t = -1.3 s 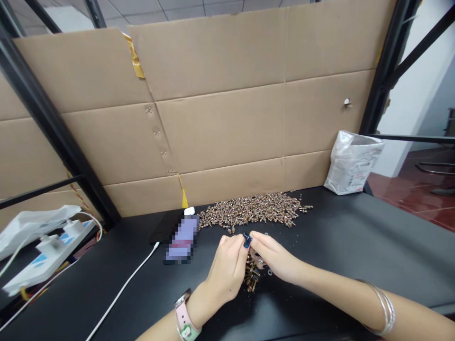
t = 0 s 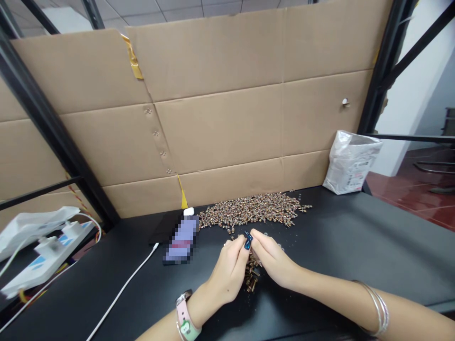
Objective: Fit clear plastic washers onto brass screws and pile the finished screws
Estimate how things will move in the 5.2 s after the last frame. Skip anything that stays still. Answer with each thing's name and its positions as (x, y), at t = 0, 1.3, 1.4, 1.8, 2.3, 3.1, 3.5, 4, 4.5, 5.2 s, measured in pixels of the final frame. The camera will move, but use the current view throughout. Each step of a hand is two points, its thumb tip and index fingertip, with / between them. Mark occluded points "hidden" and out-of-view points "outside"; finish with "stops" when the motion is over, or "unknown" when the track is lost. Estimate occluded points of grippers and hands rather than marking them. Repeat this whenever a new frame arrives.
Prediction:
brass screw: hidden hidden hidden (237, 237) (245, 239) (245, 237) (246, 238) (246, 238) (246, 238) (257, 236)
left hand: (247, 244)/(249, 260) (237, 246)/(232, 255) (237, 244)/(233, 252) (236, 239)/(238, 251) (245, 243)/(246, 257) (244, 242)/(245, 258) (245, 243)/(245, 257) (244, 243)/(245, 254) (244, 243)/(246, 254) (237, 242)/(234, 260)
right hand: (249, 238)/(256, 251) (242, 230)/(237, 232) (246, 231)/(241, 232) (245, 238)/(245, 237) (244, 239)/(253, 253) (245, 236)/(253, 252) (246, 237)/(253, 251) (246, 238)/(254, 252) (246, 236)/(253, 250) (262, 240)/(264, 242)

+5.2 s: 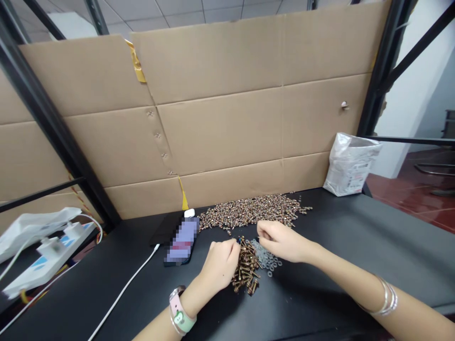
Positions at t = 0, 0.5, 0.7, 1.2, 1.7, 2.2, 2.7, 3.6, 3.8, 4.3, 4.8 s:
brass screw: hidden hidden hidden (236, 244) (246, 243) stops
left hand: (238, 242)/(236, 260) (231, 241)/(232, 253) (230, 242)/(231, 250) (237, 245)/(237, 251) (247, 246)/(244, 261) (247, 247)/(245, 260) (245, 244)/(245, 259) (243, 242)/(246, 262) (242, 244)/(245, 257) (244, 246)/(246, 260) (242, 243)/(242, 258)
right hand: (263, 241)/(264, 243) (237, 233)/(231, 231) (233, 233)/(228, 235) (242, 244)/(241, 240) (244, 238)/(251, 257) (245, 245)/(253, 254) (245, 239)/(254, 252) (247, 239)/(253, 251) (248, 241)/(253, 252) (247, 239)/(254, 257) (243, 242)/(251, 254)

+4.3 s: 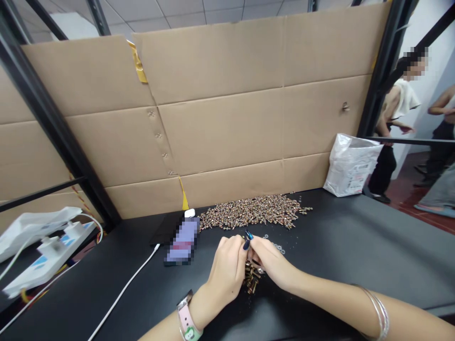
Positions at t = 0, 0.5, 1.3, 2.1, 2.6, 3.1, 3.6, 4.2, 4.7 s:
brass screw: (248, 240) (246, 242) (248, 242) (248, 242) (249, 243) (247, 242) (263, 234) hidden hidden
left hand: (244, 246)/(246, 260) (242, 243)/(242, 258) (246, 246)/(246, 261) (246, 247)/(246, 261) (246, 248)/(246, 261) (243, 245)/(246, 258) (236, 248)/(235, 262) (236, 242)/(234, 251) (246, 245)/(248, 258)
right hand: (247, 239)/(255, 257) (244, 242)/(251, 255) (245, 242)/(254, 256) (245, 244)/(253, 253) (246, 248)/(258, 255) (247, 247)/(254, 251) (270, 236)/(266, 236) (266, 221)/(263, 222) (248, 241)/(253, 248)

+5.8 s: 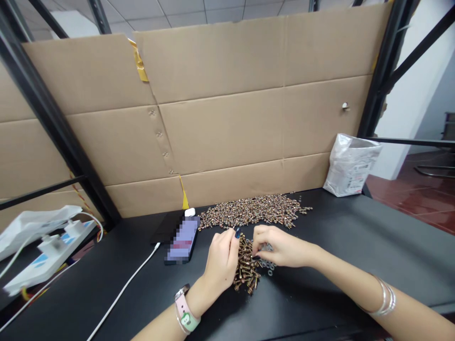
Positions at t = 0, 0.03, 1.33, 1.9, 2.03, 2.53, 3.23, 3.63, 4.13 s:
brass screw: (237, 233) (237, 233) (249, 238) (254, 239) (261, 232) (266, 222) hidden hidden hidden
left hand: (236, 236)/(237, 250) (236, 236)/(237, 250) (247, 241)/(249, 259) (240, 237)/(240, 255) (240, 241)/(238, 257) (239, 242)/(237, 248) (247, 243)/(247, 257) stops
right hand: (260, 255)/(256, 259) (261, 252)/(257, 256) (248, 237)/(256, 253) (257, 238)/(261, 244) (267, 232)/(266, 233) (270, 223)/(267, 225) (249, 238)/(253, 255) stops

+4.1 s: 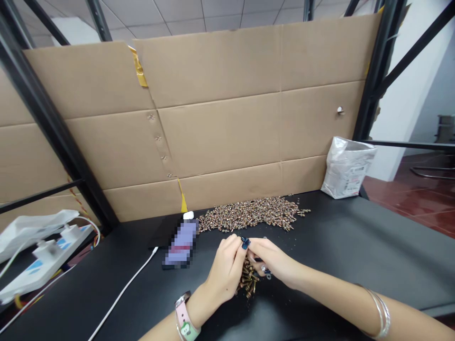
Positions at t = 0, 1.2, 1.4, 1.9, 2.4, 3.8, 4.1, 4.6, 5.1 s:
brass screw: (246, 242) (248, 243) (248, 242) (247, 243) (247, 243) (246, 220) hidden hidden hidden
left hand: (244, 244)/(244, 260) (249, 248)/(247, 262) (249, 245)/(249, 263) (248, 246)/(247, 262) (246, 247)/(246, 261) (235, 248)/(234, 253) (236, 248)/(235, 252) (244, 247)/(245, 256) (251, 253)/(253, 263)
right hand: (245, 242)/(253, 256) (246, 242)/(257, 256) (246, 241)/(254, 258) (245, 244)/(252, 253) (246, 243)/(253, 254) (248, 220)/(246, 219) (251, 219)/(247, 220) (252, 244)/(248, 242) (246, 243)/(253, 254)

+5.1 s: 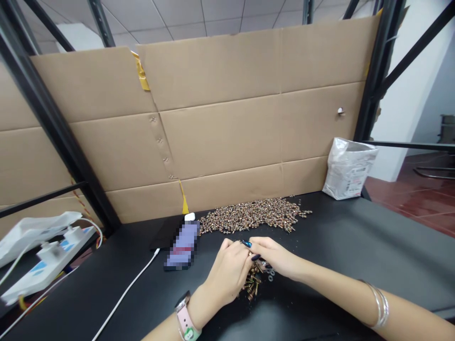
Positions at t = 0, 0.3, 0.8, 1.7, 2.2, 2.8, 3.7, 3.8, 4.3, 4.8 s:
brass screw: (250, 248) (250, 246) (255, 245) (255, 222) hidden hidden hidden hidden hidden hidden
brass screw: hidden hidden hidden hidden (242, 242) (251, 246) (250, 245) (251, 245) (249, 241) (264, 219)
left hand: (253, 255)/(255, 264) (250, 250)/(250, 261) (238, 244)/(239, 258) (241, 249)/(238, 254) (242, 244)/(245, 255) (252, 253)/(253, 263) (252, 250)/(252, 264) (252, 251)/(253, 264) (246, 246)/(249, 263) (240, 253)/(236, 260)
right hand: (247, 244)/(255, 256) (248, 243)/(257, 254) (259, 247)/(259, 247) (258, 221)/(255, 222) (252, 241)/(248, 242) (247, 241)/(256, 260) (249, 242)/(260, 259) (250, 242)/(260, 259) (251, 240)/(259, 257) (269, 223)/(264, 220)

